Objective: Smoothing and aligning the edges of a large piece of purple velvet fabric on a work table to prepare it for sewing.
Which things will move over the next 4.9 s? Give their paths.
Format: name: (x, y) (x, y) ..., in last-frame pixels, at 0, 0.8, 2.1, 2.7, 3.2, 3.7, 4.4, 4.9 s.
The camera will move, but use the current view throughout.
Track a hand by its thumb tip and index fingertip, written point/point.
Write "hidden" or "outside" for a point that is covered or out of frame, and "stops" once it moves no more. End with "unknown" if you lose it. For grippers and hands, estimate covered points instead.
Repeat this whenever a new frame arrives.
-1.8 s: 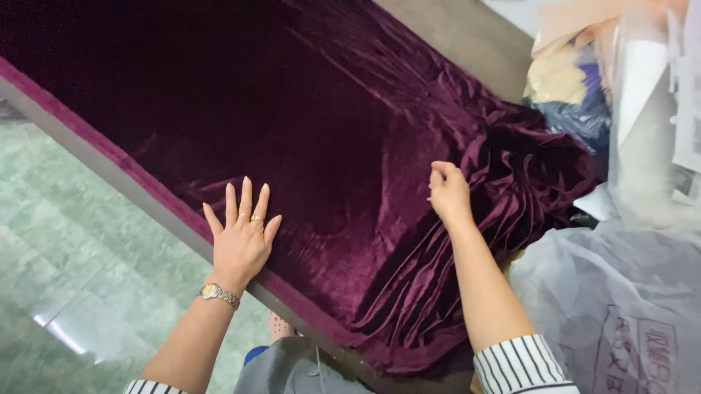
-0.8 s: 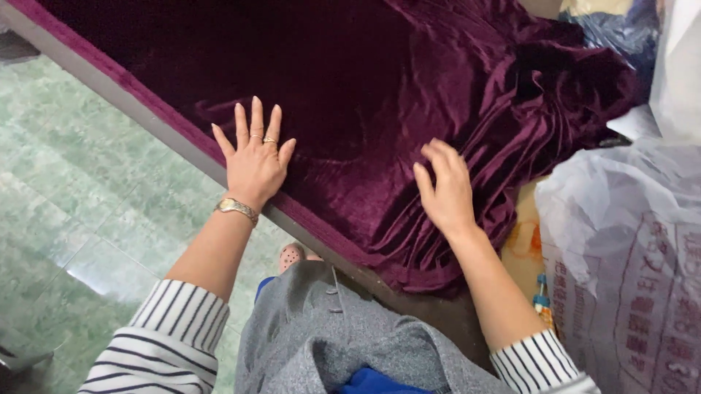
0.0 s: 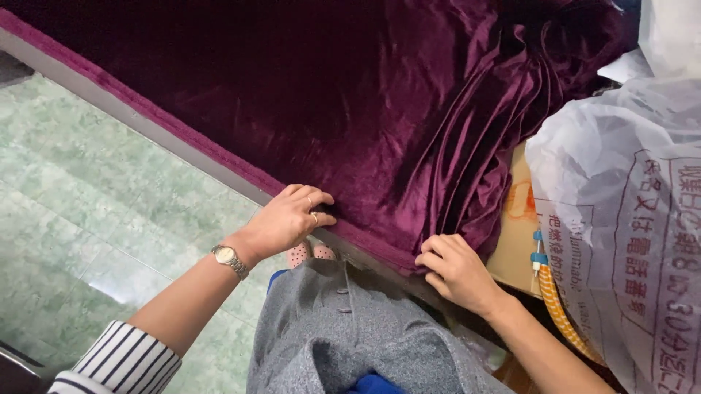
purple velvet fabric: (230, 38) outside outside outside outside outside outside outside
left hand: (321, 218)/(329, 222) (335, 146)/(349, 124) (301, 142)/(323, 113) (307, 173)/(335, 146) (302, 193)/(312, 179) (306, 210)/(305, 197) (304, 214)/(304, 201) (285, 170)/(294, 169)
right hand: (429, 270)/(423, 265) (406, 172)/(397, 155) (446, 206)/(456, 211) (454, 232)/(455, 240) (419, 244)/(426, 258) (404, 257)/(408, 266) (407, 263)/(412, 272) (355, 234)/(357, 224)

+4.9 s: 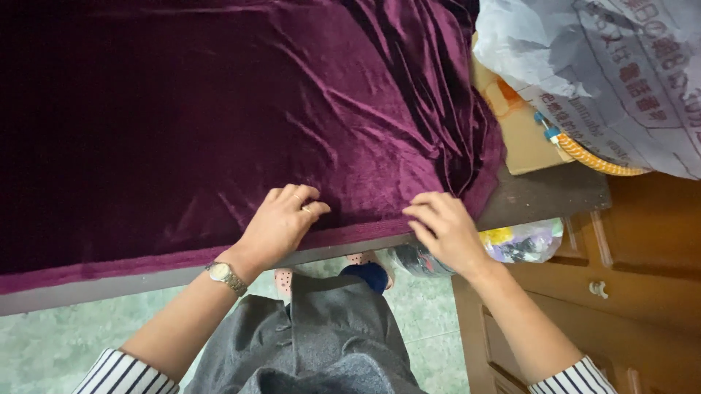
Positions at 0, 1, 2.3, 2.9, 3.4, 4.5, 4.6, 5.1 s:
purple velvet fabric: (164, 98) (105, 101) (60, 95) (66, 96) (99, 100) (99, 75) (98, 76) (84, 72)
left hand: (317, 217)/(321, 211) (234, 218)/(237, 209) (184, 243)/(207, 218) (195, 193)/(225, 177) (204, 263)/(225, 240) (204, 251)/(228, 216) (194, 256)/(226, 217) (216, 248)/(227, 224)
right hand: (411, 222)/(407, 213) (415, 209)/(411, 205) (412, 229)/(404, 215) (414, 228)/(405, 215) (415, 227)/(404, 213) (462, 215)/(416, 187) (460, 221)/(418, 189) (430, 227)/(423, 194)

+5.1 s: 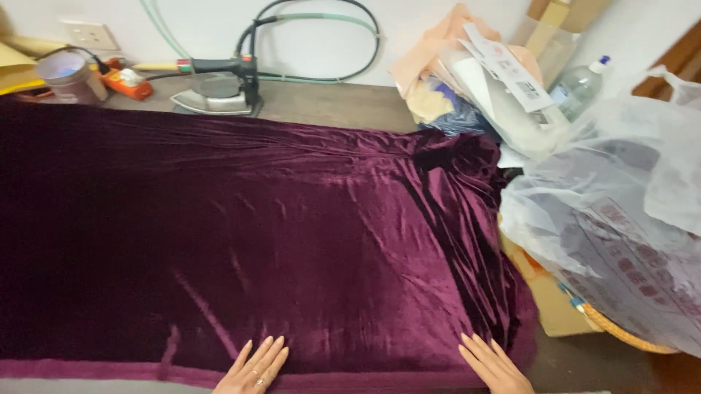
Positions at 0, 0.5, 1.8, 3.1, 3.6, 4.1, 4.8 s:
purple velvet fabric: (225, 219) (206, 217) (121, 214) (154, 231) (155, 235) (153, 234) (152, 229)
left hand: (268, 374)/(285, 351) (279, 392)/(285, 346) (93, 372)/(84, 352) (195, 337)/(207, 334) (194, 327)/(222, 313) (201, 333)/(217, 331) (191, 332)/(214, 328)
right hand: (469, 386)/(461, 349) (458, 344)/(450, 318) (328, 243)/(321, 225) (281, 374)/(275, 367) (284, 376)/(277, 370) (275, 359)/(258, 357) (277, 360)/(260, 360)

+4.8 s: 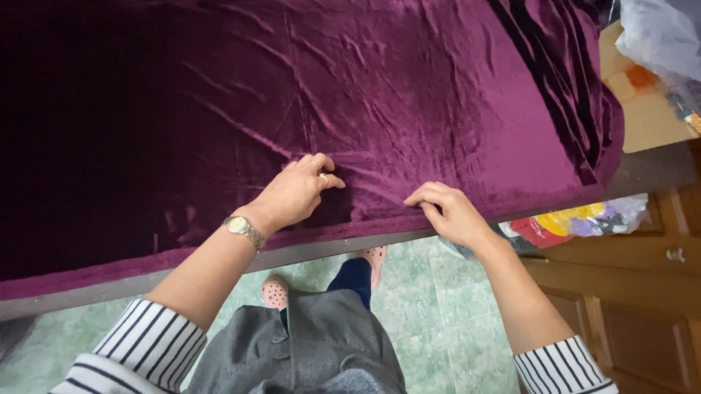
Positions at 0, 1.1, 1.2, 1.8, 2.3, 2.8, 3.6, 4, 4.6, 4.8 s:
purple velvet fabric: (235, 82) (207, 92) (204, 93) (210, 95) (205, 93) (204, 96) (203, 95) (208, 94) (198, 78) (202, 76)
left hand: (314, 194)/(336, 188) (226, 231)/(245, 223) (245, 222)/(263, 214) (257, 183)/(277, 171) (209, 220)/(224, 214) (218, 259)/(234, 238) (230, 237)/(229, 229) (230, 247)/(246, 225) (237, 244)/(260, 212) (232, 252)/(262, 221)
right hand: (424, 203)/(407, 206) (396, 236)/(391, 224) (396, 235)/(392, 223) (396, 234)/(392, 224) (398, 237)/(391, 224) (396, 237)/(391, 223) (302, 246)/(301, 222) (372, 223)/(351, 203) (403, 223)/(363, 199) (409, 232)/(367, 205)

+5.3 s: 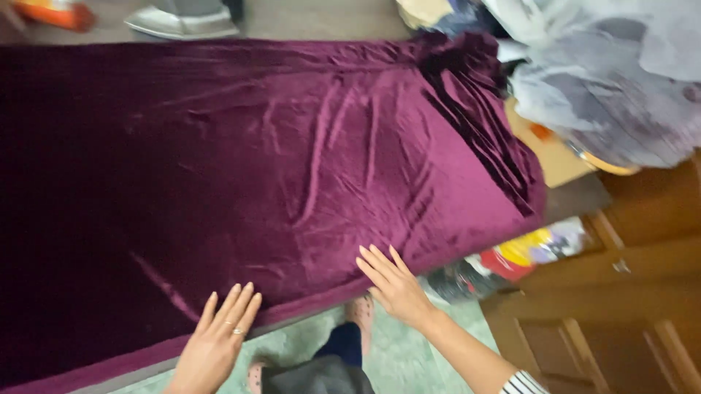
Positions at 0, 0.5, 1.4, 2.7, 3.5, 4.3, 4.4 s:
purple velvet fabric: (225, 170) (224, 184) (206, 171) (167, 186) (179, 173) (274, 149) (281, 148)
left hand: (239, 338)/(258, 297) (261, 329)/(269, 297) (272, 264)/(289, 244) (125, 322)/(152, 303) (174, 294)/(186, 274) (351, 244)/(363, 235) (380, 236)/(390, 229)
right hand: (373, 285)/(358, 261) (444, 256)/(437, 239) (395, 229)/(385, 230) (242, 275)/(229, 282) (284, 255)/(276, 253) (521, 203)/(509, 200) (523, 200)/(510, 197)

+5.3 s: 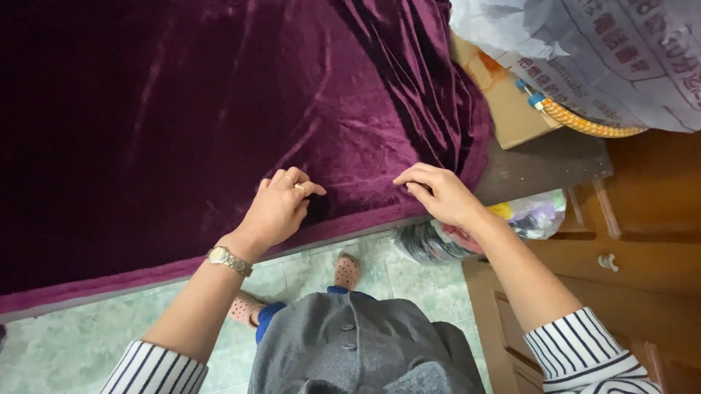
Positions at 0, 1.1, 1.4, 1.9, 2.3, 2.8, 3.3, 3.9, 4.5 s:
purple velvet fabric: (131, 109) (98, 97) (117, 93) (122, 102) (130, 107) (136, 113) (142, 117) (123, 109) (102, 109)
left hand: (304, 206)/(317, 197) (309, 238)/(328, 223) (319, 233)/(325, 224) (316, 234)/(331, 213) (315, 234)/(334, 209) (315, 242)/(335, 217) (320, 248)/(337, 219) (294, 251)/(294, 233) (255, 236)/(244, 202)
right hand: (409, 184)/(396, 185) (423, 209)/(401, 198) (414, 204)/(406, 196) (423, 201)/(404, 191) (434, 197)/(408, 186) (432, 206)/(410, 192) (429, 217)/(410, 195) (410, 229)/(404, 207) (377, 184)/(367, 154)

